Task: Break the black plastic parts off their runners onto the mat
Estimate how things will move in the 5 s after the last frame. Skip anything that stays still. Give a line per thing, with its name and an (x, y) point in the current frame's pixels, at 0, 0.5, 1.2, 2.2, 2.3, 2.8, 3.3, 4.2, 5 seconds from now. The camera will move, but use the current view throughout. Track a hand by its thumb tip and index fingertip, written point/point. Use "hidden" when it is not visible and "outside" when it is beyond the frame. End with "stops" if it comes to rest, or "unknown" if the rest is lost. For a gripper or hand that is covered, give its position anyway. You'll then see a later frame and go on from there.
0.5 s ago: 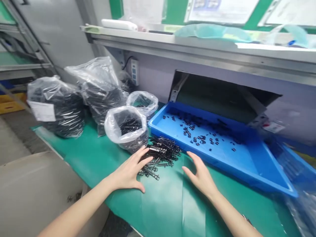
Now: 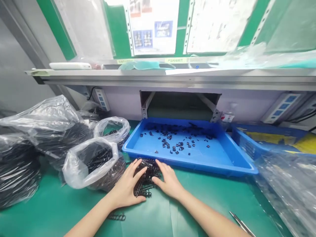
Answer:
pile of black plastic strips: (147, 174) (155, 181) (177, 189) (171, 185) stops
long black plastic runner: (194, 125) (194, 125) (194, 125) (194, 125) (194, 125) (207, 128) (225, 157) stops
handful of small black plastic clips: hidden hidden hidden hidden hidden hidden hidden (190, 136) (194, 149)
left hand: (143, 196)/(147, 169) (151, 198)/(160, 177) (182, 204)/(189, 182) (190, 135)/(188, 134) (194, 132)/(193, 128) (209, 129)/(208, 128) (205, 133)/(204, 132) (195, 137)/(192, 138) (200, 150)/(198, 147)
right hand: (154, 179)/(155, 160) (162, 179)/(162, 167) (191, 184)/(187, 170) (202, 177)/(196, 174) (202, 177)/(196, 174) (201, 179)/(196, 176) (202, 178)/(197, 176) (202, 177)/(199, 176) (208, 175)/(202, 174)

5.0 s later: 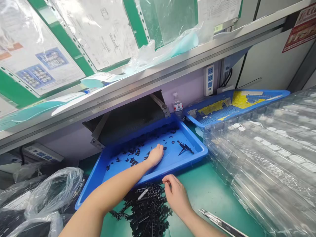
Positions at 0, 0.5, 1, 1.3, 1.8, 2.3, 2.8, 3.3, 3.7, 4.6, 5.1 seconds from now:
handful of small black plastic clips: (159, 154) (155, 156) (165, 170) (173, 187) (172, 188) (173, 189) (171, 189) (169, 192) (169, 192) (168, 191) (166, 191)
handful of small black plastic clips: hidden hidden hidden hidden hidden (161, 148) (165, 151) (172, 134) (170, 132) (172, 137) (137, 150)
left hand: (165, 152)/(163, 150) (157, 144)/(161, 155) (156, 147)/(170, 164) (155, 138)/(167, 154) (162, 144)/(161, 145) (165, 153)/(165, 152) (171, 153)/(173, 154) (177, 135)/(175, 135) (174, 129)/(173, 130) (177, 136)/(175, 137) (144, 146)/(142, 150)
right hand: (168, 183)/(164, 184) (169, 182)/(166, 182) (173, 171)/(166, 174) (175, 171)/(168, 173) (176, 169)/(167, 174) (172, 168)/(166, 175) (166, 175)/(165, 181) (162, 180)/(161, 188) (163, 180)/(162, 188) (161, 179)/(161, 188) (159, 179)/(161, 187)

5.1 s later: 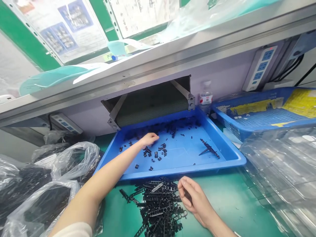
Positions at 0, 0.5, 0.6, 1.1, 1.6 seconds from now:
handful of small black plastic clips: (153, 139) (152, 141) (151, 139) (161, 146) (167, 145)
left hand: (160, 137)/(158, 140) (159, 136)/(158, 141) (159, 135)/(158, 139) (163, 148)/(165, 146) (170, 146)/(170, 148)

